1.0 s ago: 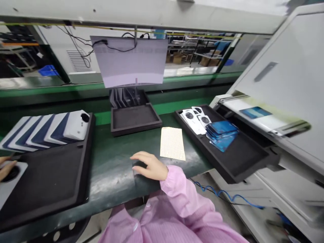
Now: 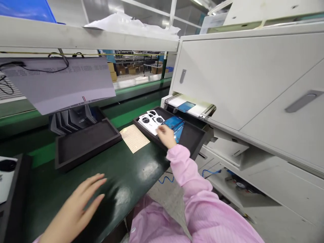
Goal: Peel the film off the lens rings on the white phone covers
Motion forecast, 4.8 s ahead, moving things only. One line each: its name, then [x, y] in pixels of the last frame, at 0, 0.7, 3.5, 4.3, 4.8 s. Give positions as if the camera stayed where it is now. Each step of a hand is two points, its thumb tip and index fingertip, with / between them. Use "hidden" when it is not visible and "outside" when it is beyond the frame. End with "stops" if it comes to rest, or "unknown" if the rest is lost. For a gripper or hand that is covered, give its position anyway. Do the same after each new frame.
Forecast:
stack of white phone covers with blue backs: [175, 127] [175, 127] [70, 204] [91, 186] [84, 179]
white phone cover with purple lens ring: [186, 107] [178, 111] [164, 137] [164, 137] [168, 131]
left hand: [96, 199]/[106, 182] [139, 183]/[145, 182] unknown
right hand: [156, 129]/[156, 127] [181, 117]/[183, 118] [92, 192]/[80, 232] [94, 214]/[91, 162] [166, 125]/[169, 124]

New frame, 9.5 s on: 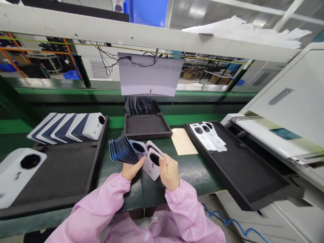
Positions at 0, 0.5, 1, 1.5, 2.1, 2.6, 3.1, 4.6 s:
stack of white phone covers with blue backs: [123, 149] [123, 150] [122, 149] [121, 148] [120, 148] [137, 150] [143, 155] [141, 150]
white phone cover with purple lens ring: [153, 164] [156, 163] [156, 164] [157, 160] [162, 146] hidden hidden hidden
left hand: [144, 156]/[143, 151] [145, 157]/[142, 151] [144, 156]/[141, 151] [143, 155]/[139, 150] [142, 156]/[138, 153] [150, 162]/[146, 152] unknown
right hand: [159, 157]/[152, 154] [167, 158]/[162, 161] [165, 149]/[159, 150] [161, 139]/[155, 140] [174, 131]/[175, 129] [141, 153]/[144, 144] [141, 176]/[146, 135] [145, 173]/[146, 136]

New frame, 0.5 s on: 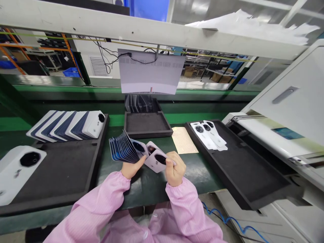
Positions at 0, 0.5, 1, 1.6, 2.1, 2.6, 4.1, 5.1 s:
stack of white phone covers with blue backs: [123, 148] [122, 147] [121, 146] [121, 146] [138, 149] [144, 153] [142, 149] [144, 149]
white phone cover with purple lens ring: [157, 161] [156, 163] [158, 159] [163, 144] hidden hidden hidden hidden
left hand: [145, 156]/[143, 149] [144, 154]/[142, 150] [143, 153]/[139, 148] [142, 155]/[138, 152] [151, 161]/[146, 150] unknown
right hand: [168, 157]/[163, 160] [166, 148]/[160, 149] [161, 138]/[156, 138] [175, 130]/[176, 127] [142, 151]/[145, 142] [141, 174]/[147, 133] [145, 171]/[146, 134] [214, 128]/[215, 130]

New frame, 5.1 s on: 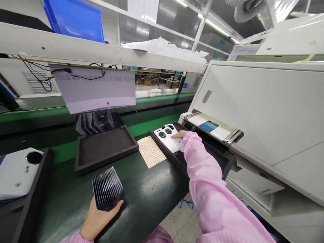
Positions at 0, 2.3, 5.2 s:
white phone cover with blue back: [208, 126] [208, 126] [212, 151]
white phone cover with black lens ring: [168, 140] [175, 136] [193, 166]
right hand: [175, 135]/[176, 136] [174, 131]/[174, 131] [213, 150]/[212, 148]

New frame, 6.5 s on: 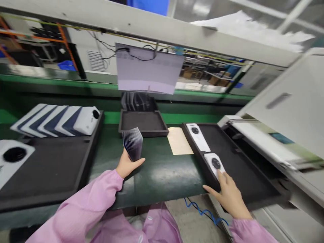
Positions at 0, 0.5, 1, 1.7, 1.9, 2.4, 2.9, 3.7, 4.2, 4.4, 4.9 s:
stack of white phone covers with blue backs: [133, 144] [129, 153] [135, 145] [142, 155] [143, 154] [141, 156] [141, 155] [144, 153] [146, 154] [147, 149] [146, 148]
left hand: [143, 158]/[137, 145] [135, 161]/[142, 157] [138, 163]/[124, 140] [135, 179]/[151, 171] [144, 170]/[150, 167] [135, 159]/[149, 161] [139, 163]/[149, 163] [144, 173]/[151, 168] [144, 175]/[151, 168] [144, 167]/[142, 155] [143, 163]/[141, 150]
right hand: [210, 181]/[219, 168] [158, 158]/[165, 134] [133, 146]/[142, 131] [147, 157]/[147, 133] [147, 151]/[147, 131] [149, 143]/[144, 134] [148, 143]/[145, 140] [153, 146]/[148, 132] [156, 154]/[152, 133] [152, 150]/[155, 129] [148, 150]/[154, 128]

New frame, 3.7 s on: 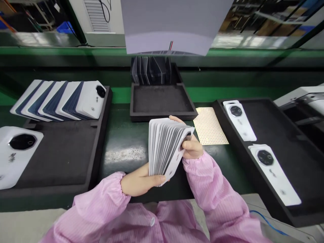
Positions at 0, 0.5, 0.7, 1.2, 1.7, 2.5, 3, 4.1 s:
stack of white phone covers with blue backs: [166, 149] [170, 152] [171, 144] [169, 143] [166, 151] [163, 150] [162, 151] [166, 157]
left hand: [168, 178]/[175, 170] [167, 181]/[175, 168] [166, 168]/[162, 149] [163, 160]/[159, 141] [161, 167]/[165, 157] [165, 164]/[168, 158] [163, 165]/[166, 157] [161, 174]/[169, 169]
right hand: [182, 143]/[171, 118] [190, 159]/[181, 121] [183, 151]/[187, 116] [178, 153]/[186, 114] [183, 148]/[190, 115] [176, 145]/[191, 116] [179, 140]/[185, 113] [202, 144]/[200, 118]

